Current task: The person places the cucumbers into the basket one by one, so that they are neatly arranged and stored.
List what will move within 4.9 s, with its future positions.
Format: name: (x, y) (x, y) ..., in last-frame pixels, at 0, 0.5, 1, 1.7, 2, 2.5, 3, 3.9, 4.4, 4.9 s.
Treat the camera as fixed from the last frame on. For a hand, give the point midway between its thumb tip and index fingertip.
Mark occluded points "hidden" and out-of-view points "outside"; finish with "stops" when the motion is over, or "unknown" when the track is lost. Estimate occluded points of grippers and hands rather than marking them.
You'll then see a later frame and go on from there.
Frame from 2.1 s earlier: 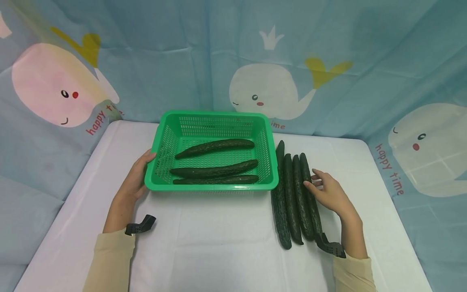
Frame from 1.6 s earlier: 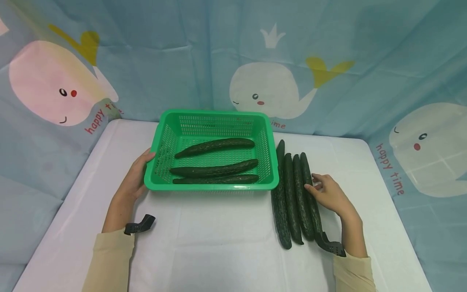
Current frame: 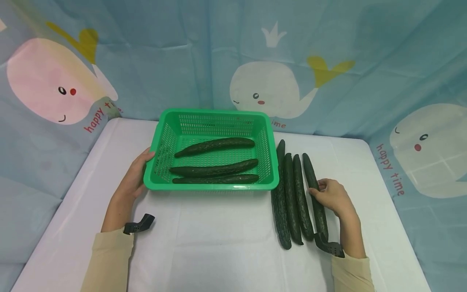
dark green cucumber: (316, 196) (318, 187) (316, 177) (291, 156) (278, 152) (255, 147) (240, 145) (222, 147) (215, 153) (215, 153)
right hand: (311, 189) (313, 180) (312, 171) (291, 161) (280, 156) (260, 153) (245, 147) (213, 148) (205, 149) (218, 152)

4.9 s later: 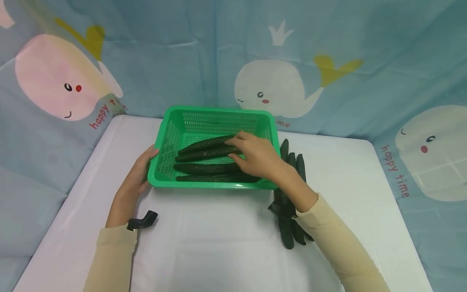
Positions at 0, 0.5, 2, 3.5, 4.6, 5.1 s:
dark green cucumber: (301, 171) (301, 171) (301, 171) (301, 171) (305, 197) (306, 197)
right hand: (222, 151) (233, 156) (266, 163) (301, 172) (299, 180) (299, 184)

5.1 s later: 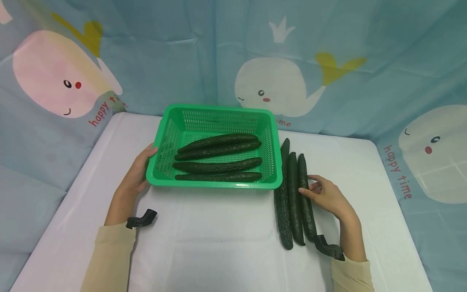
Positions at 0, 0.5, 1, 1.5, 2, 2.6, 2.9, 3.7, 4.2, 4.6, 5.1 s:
dark green cucumber: (306, 198) (308, 199) (310, 199) (313, 196) (313, 187) (312, 182) (314, 182) (313, 179) (306, 168) (304, 166) (299, 162)
right hand: (300, 184) (304, 181) (304, 188) (307, 189) (306, 183) (306, 181) (308, 181) (308, 177) (303, 172) (303, 171) (297, 167)

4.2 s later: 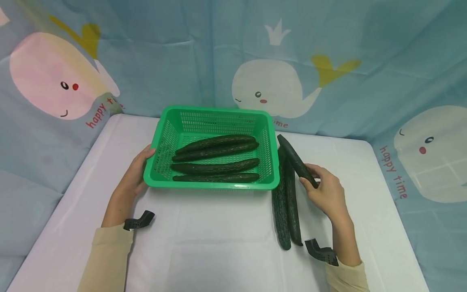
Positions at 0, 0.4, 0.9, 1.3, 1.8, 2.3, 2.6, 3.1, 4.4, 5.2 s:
dark green cucumber: (301, 168) (301, 166) (296, 162) (288, 159) (277, 156) (268, 152) (260, 148) (244, 144) (224, 143) (217, 153)
right hand: (300, 173) (300, 172) (294, 168) (289, 165) (280, 162) (273, 157) (266, 154) (250, 150) (217, 144) (210, 137)

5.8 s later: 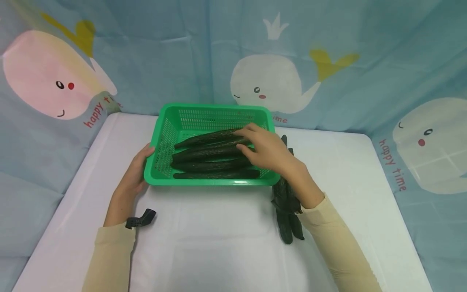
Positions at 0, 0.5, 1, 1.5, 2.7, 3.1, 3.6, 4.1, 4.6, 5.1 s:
dark green cucumber: (293, 203) (293, 203) (293, 203) (293, 203) (293, 203) (293, 203) (293, 203) (302, 190) (303, 192) (305, 193)
right hand: (230, 141) (252, 143) (274, 150) (287, 155) (290, 164) (291, 166) (289, 170) stops

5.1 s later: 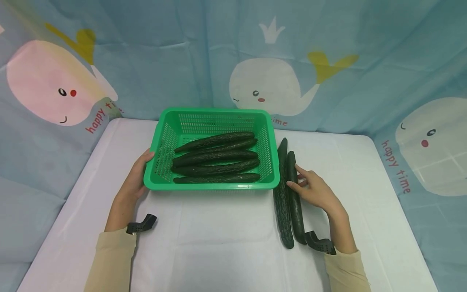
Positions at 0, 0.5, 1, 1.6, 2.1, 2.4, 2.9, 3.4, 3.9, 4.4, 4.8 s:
dark green cucumber: (295, 198) (297, 198) (298, 198) (299, 198) (302, 197) (303, 195) (305, 189) (305, 178) (291, 153) (264, 145) (245, 136)
right hand: (288, 175) (293, 177) (292, 180) (292, 187) (297, 185) (296, 182) (298, 178) (299, 171) (292, 159) (269, 150) (251, 140)

